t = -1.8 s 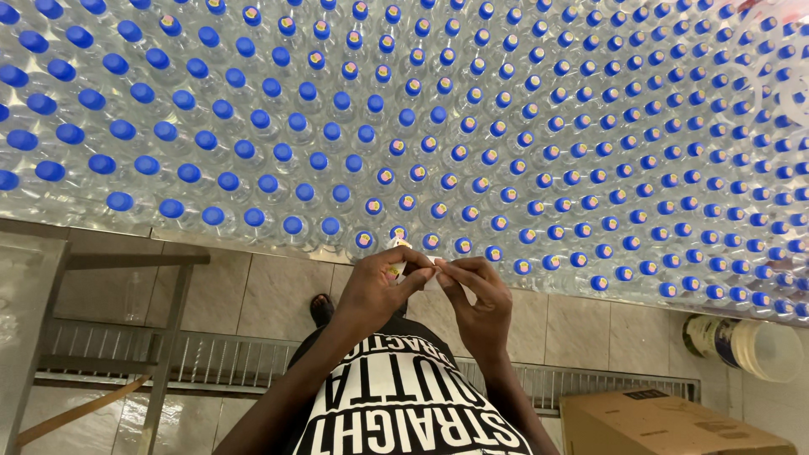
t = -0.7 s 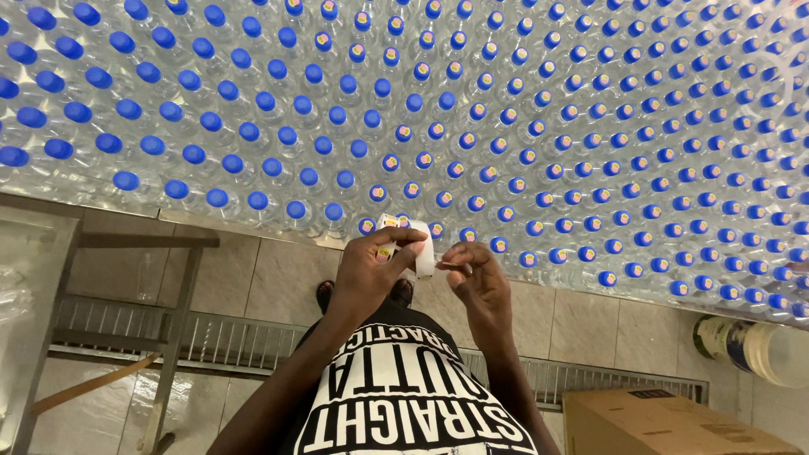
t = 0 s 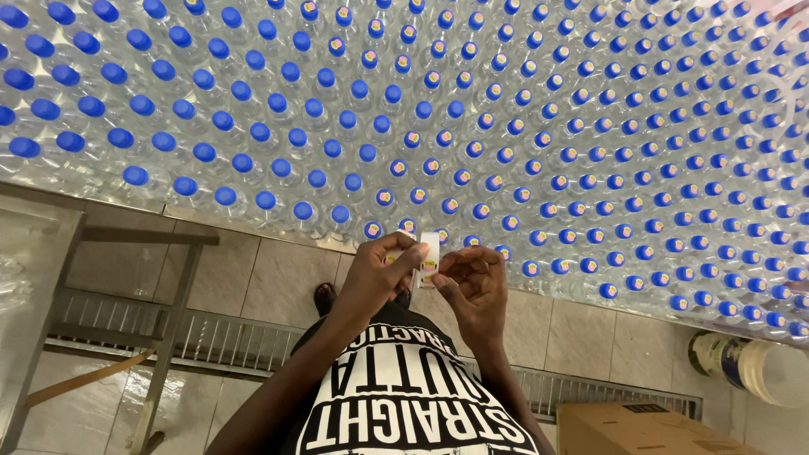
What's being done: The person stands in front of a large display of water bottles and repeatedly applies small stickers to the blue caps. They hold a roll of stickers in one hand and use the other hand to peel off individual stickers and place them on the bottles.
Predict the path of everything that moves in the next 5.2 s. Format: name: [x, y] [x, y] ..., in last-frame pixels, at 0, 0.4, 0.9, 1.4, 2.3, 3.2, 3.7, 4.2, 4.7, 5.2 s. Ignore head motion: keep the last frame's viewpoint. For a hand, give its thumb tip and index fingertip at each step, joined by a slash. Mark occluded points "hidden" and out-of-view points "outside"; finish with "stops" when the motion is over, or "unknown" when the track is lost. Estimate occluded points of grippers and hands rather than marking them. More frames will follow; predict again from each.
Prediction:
small round sticker: [460, 263] [469, 258] [460, 257] [452, 259] [489, 261] [481, 268] [480, 268] [515, 252] [508, 260] [493, 268]
small round sticker: hidden hidden hidden hidden [450, 270] [454, 263] [452, 261] [467, 259] [481, 257] [496, 255]
left hand: [422, 249]/[423, 258] [429, 250]/[428, 265] [436, 253]/[431, 270] [437, 259]/[424, 276] [426, 245]/[432, 267] [436, 265]/[433, 238] [440, 265]/[428, 225] [426, 249]/[432, 253] [433, 241]/[436, 273] [443, 252]/[439, 254]
right hand: [436, 276]/[466, 255] [438, 272]/[468, 262] [435, 274]/[459, 258] [438, 272]/[451, 259] [442, 289]/[493, 257] [443, 284]/[480, 261] [447, 286]/[478, 264] [452, 295]/[521, 257] [452, 285]/[514, 261] [450, 280]/[493, 265]

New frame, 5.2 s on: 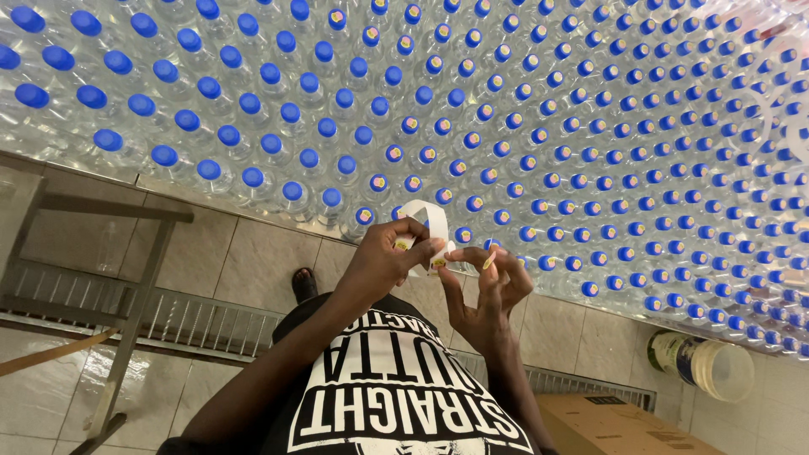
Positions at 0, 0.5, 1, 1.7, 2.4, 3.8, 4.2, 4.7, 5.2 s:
roll of stickers with white backing strip: [415, 236] [411, 234] [411, 234] [291, 268] [249, 253] [267, 242] [257, 251] [255, 251] [247, 254]
small round sticker: [489, 260] [479, 251] [482, 257] [502, 112] [470, 76] hidden hidden hidden hidden
small round sticker: [493, 248] [483, 235] [486, 241] [526, 89] [490, 53] [464, 52] [473, 47] [492, 42] hidden
left hand: [439, 242]/[434, 243] [440, 245]/[435, 202] [437, 246]/[432, 203] [318, 269]/[295, 235] [270, 250]/[252, 226] [289, 241]/[272, 214] [278, 248]/[260, 223] [276, 249]/[259, 219] [268, 250]/[252, 222]
right hand: [443, 270]/[492, 257] [439, 269]/[475, 252] [444, 272]/[480, 254] [494, 126]/[535, 82] [465, 86]/[492, 46] [457, 93]/[462, 53] [454, 91]/[471, 48] [458, 84]/[489, 42] [459, 81]/[489, 42]

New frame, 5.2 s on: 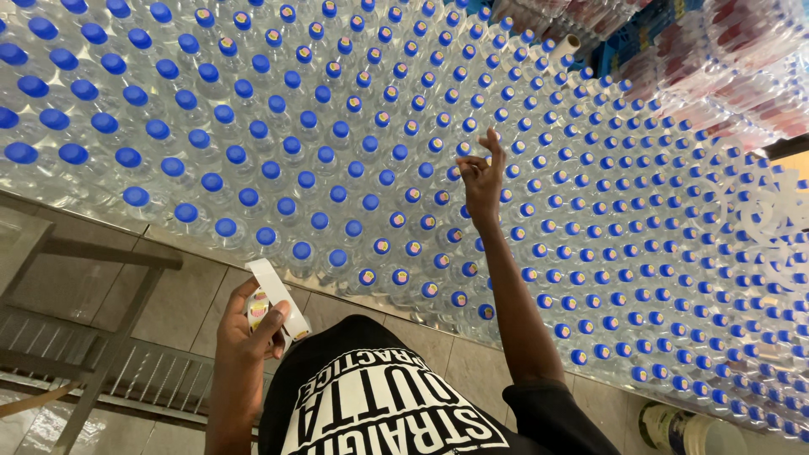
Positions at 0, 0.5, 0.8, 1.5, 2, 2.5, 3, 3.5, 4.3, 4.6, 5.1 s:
roll of stickers with white backing strip: [263, 310] [250, 313] [247, 311] [245, 311] [245, 313] [245, 311] [229, 318] [231, 311] [222, 314] [224, 311] [238, 307]
left hand: [284, 307]/[269, 279] [270, 311]/[257, 283] [267, 311]/[254, 283] [264, 311]/[251, 284] [265, 312]/[250, 285] [267, 309]/[255, 284] [249, 316]/[238, 291] [252, 310]/[244, 288] [242, 311]/[230, 288] [242, 310]/[233, 286] [258, 307]/[248, 285]
right hand: [461, 160]/[488, 131] [435, 165]/[454, 132] [435, 167]/[453, 133] [438, 172]/[438, 140] [428, 163]/[444, 131] [437, 150]/[452, 125] [410, 145]/[420, 126] [414, 148]/[420, 128] [398, 148]/[411, 121] [408, 143]/[409, 124] [406, 181]/[392, 176]

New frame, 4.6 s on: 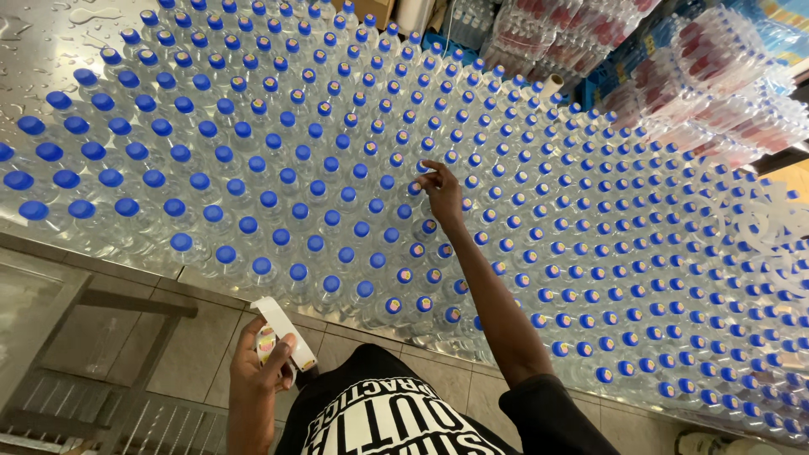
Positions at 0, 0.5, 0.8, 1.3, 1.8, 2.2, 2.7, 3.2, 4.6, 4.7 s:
roll of stickers with white backing strip: [271, 341] [283, 337] [279, 340] [275, 337] [275, 335] [272, 338] [266, 335] [333, 318] [456, 368] [450, 371]
left hand: [289, 338]/[276, 318] [302, 335]/[289, 316] [298, 338]/[284, 317] [295, 336]/[281, 315] [293, 334]/[280, 313] [291, 337]/[277, 315] [288, 337]/[275, 314] [351, 314]/[342, 299] [479, 369]/[471, 358] [474, 372]/[465, 360]
right hand: [423, 179]/[423, 163] [425, 214]/[411, 210] [422, 212]/[408, 209] [420, 214]/[411, 207] [429, 222]/[413, 204] [404, 206]/[406, 204] [433, 205]/[431, 205] [410, 326]/[405, 325] [507, 386]/[499, 382] [501, 389]/[496, 390]

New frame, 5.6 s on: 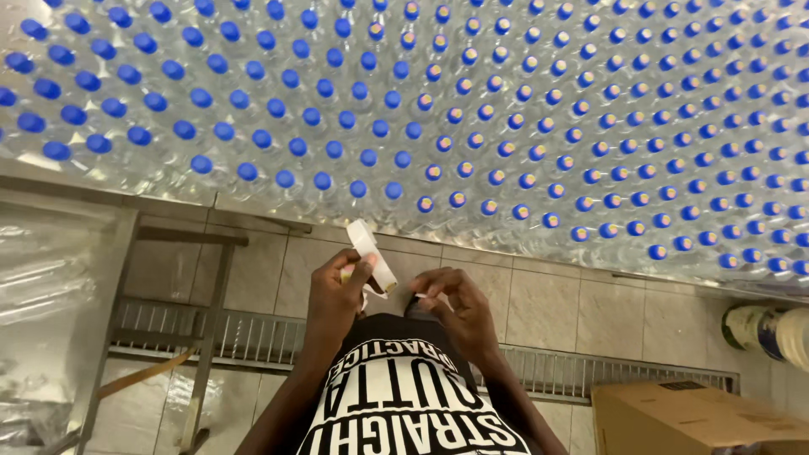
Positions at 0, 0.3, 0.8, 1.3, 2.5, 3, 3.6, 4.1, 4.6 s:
roll of stickers with white backing strip: [356, 267] [328, 282] [304, 296] [328, 291] [434, 246] [428, 226] [397, 218] [388, 218] [376, 212]
small round sticker: [421, 296] [371, 310] [346, 312] hidden [532, 230] [493, 225] hidden hidden [455, 204]
small round sticker: hidden hidden hidden hidden [482, 234] [465, 223] [430, 218] [418, 221] [426, 209]
left hand: [372, 263]/[377, 265] [344, 276]/[349, 283] [329, 292]/[334, 294] [354, 287]/[355, 296] [455, 238]/[457, 247] [459, 229]/[460, 217] [425, 229]/[437, 210] [413, 226]/[426, 213] [399, 210]/[414, 199]
right hand: [422, 301]/[427, 298] [368, 317]/[373, 315] [342, 324]/[348, 323] [365, 328]/[362, 330] [470, 263]/[534, 229] [456, 255]/[493, 224] [422, 253]/[433, 215] [412, 250]/[419, 223] [415, 246]/[451, 198]

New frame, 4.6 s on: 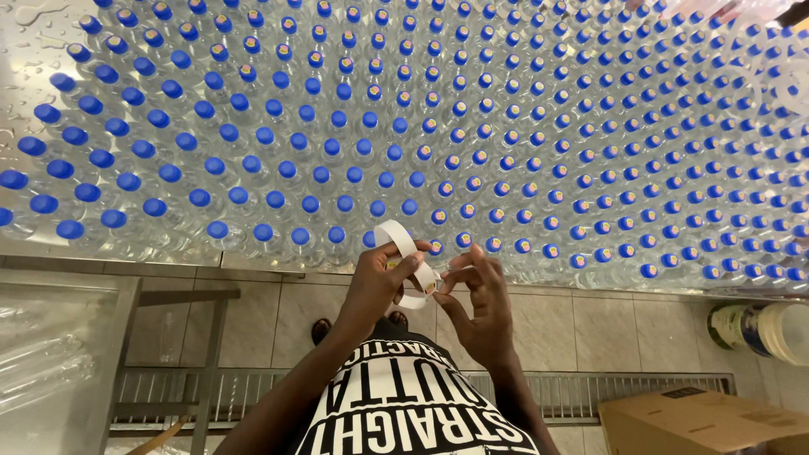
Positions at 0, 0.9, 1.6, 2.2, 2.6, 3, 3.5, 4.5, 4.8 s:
roll of stickers with white backing strip: [397, 262] [404, 254] [408, 254] [407, 264] [332, 303] [309, 312] [311, 306] stops
small round sticker: [475, 249] [454, 253] [456, 255] [470, 258] [421, 227] [403, 224] [405, 224] hidden hidden
small round sticker: [448, 256] [463, 233] [468, 234] [472, 243] [435, 197] [414, 196] [413, 195] [438, 187] [428, 181]
left hand: [420, 258]/[431, 245] [429, 258]/[433, 260] [437, 257]/[433, 239] [434, 264]/[432, 246] [357, 302]/[354, 286] [328, 303]/[326, 291] [331, 295]/[329, 285] stops
right hand: [441, 291]/[473, 245] [437, 280]/[454, 254] [444, 272]/[450, 258] [447, 285]/[461, 253] [423, 247]/[446, 192] [406, 238]/[420, 193] [406, 234]/[413, 198] [423, 216]/[445, 179] [423, 207]/[442, 167]

